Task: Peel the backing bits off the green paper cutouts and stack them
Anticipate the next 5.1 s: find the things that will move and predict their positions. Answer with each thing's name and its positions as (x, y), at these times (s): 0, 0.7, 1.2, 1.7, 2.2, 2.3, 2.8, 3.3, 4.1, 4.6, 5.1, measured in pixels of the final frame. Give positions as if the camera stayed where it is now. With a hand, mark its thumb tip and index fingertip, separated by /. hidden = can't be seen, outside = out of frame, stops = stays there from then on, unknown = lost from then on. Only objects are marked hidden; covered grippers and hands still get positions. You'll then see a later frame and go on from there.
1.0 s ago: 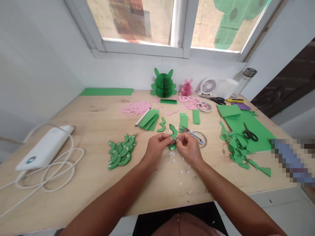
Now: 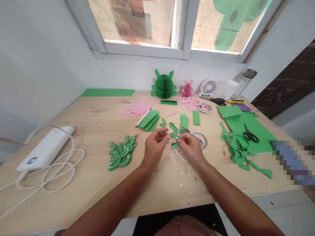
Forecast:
left hand: (171, 136)/(169, 133) (173, 140)/(174, 141) (173, 141)/(174, 141) (172, 140)/(174, 140) (173, 140)/(174, 142) (173, 140)/(174, 142) (173, 140)/(174, 142) (173, 140)/(174, 142) (171, 141)/(173, 144) (170, 141)/(170, 143) (167, 137)/(166, 136)

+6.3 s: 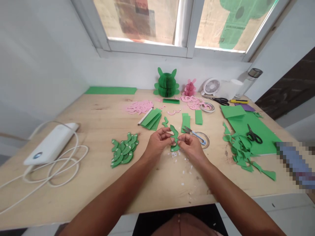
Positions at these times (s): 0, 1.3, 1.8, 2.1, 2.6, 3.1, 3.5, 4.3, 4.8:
green wavy paper cutout: (175, 137) (175, 136) (171, 131) (174, 131) (177, 129) (178, 128) (178, 128) (179, 127) (181, 126)
left hand: (176, 140)/(171, 131) (175, 136)/(174, 133) (173, 134)/(169, 134) (174, 135)/(172, 133) (177, 139)/(175, 135) (176, 139)/(175, 134) (176, 138)/(176, 135) (176, 138)/(176, 136) (176, 139)/(177, 140)
right hand: (177, 142)/(178, 143) (177, 140)/(179, 140) (182, 134)/(179, 139) (176, 140)/(179, 144) (177, 140)/(181, 142) (179, 138)/(182, 142) (179, 138)/(181, 141) (179, 139)/(181, 141) (179, 138)/(185, 144)

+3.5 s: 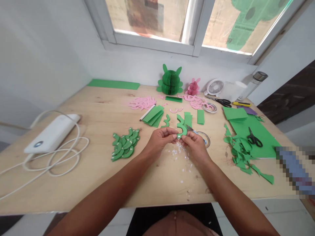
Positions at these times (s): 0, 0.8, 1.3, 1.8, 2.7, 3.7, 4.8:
left hand: (178, 136)/(178, 133) (179, 136)/(178, 134) (178, 137)/(179, 138) (177, 137)/(178, 137) (177, 135)/(176, 133) (179, 136)/(178, 140) (176, 138)/(177, 140)

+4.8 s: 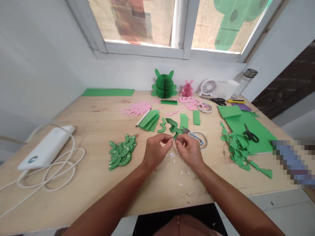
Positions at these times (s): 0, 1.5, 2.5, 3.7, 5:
right hand: (177, 142)/(176, 143) (178, 142)/(177, 143) (178, 142)/(176, 144) (178, 143)/(177, 145) (180, 135)/(180, 140)

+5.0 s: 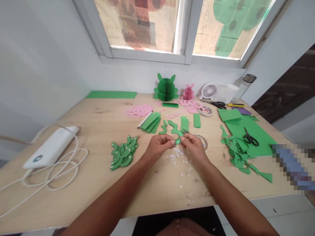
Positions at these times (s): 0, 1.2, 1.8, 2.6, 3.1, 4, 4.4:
green wavy paper cutout: (176, 131) (171, 132) (162, 126) (166, 129) (174, 135) (175, 138) (176, 138)
left hand: (176, 141)/(175, 146) (170, 135)/(169, 135) (163, 130)/(159, 131) (165, 132)/(163, 133) (172, 137)/(170, 138) (174, 137)/(172, 141) (173, 138)/(172, 140)
right hand: (180, 137)/(181, 142) (177, 140)/(177, 141) (183, 138)/(179, 140) (176, 143)/(174, 142) (185, 135)/(179, 139) (177, 143)/(177, 144) (181, 138)/(180, 146)

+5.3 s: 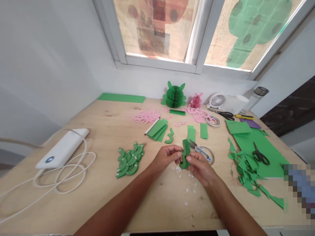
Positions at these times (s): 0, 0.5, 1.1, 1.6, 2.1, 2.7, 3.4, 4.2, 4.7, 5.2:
green wavy paper cutout: (185, 154) (184, 154) (184, 156) (183, 156) (184, 154) (185, 154) (183, 155) (181, 158) (179, 162) (184, 156)
left hand: (184, 154)/(184, 153) (183, 153)/(182, 152) (183, 155)/(182, 154) (182, 154)/(179, 155) (184, 153)/(182, 153) (184, 154)/(181, 158) (182, 151)/(181, 148) (180, 149)/(179, 147) (178, 147)/(175, 153) (173, 142)/(173, 142)
right hand: (186, 157)/(182, 161) (185, 157)/(183, 163) (189, 154)/(184, 148) (186, 157)/(182, 150) (184, 155)/(181, 148) (185, 154)/(182, 149) (184, 155)/(180, 150) (182, 158)/(177, 158) (179, 161)/(176, 160) (184, 155)/(181, 153)

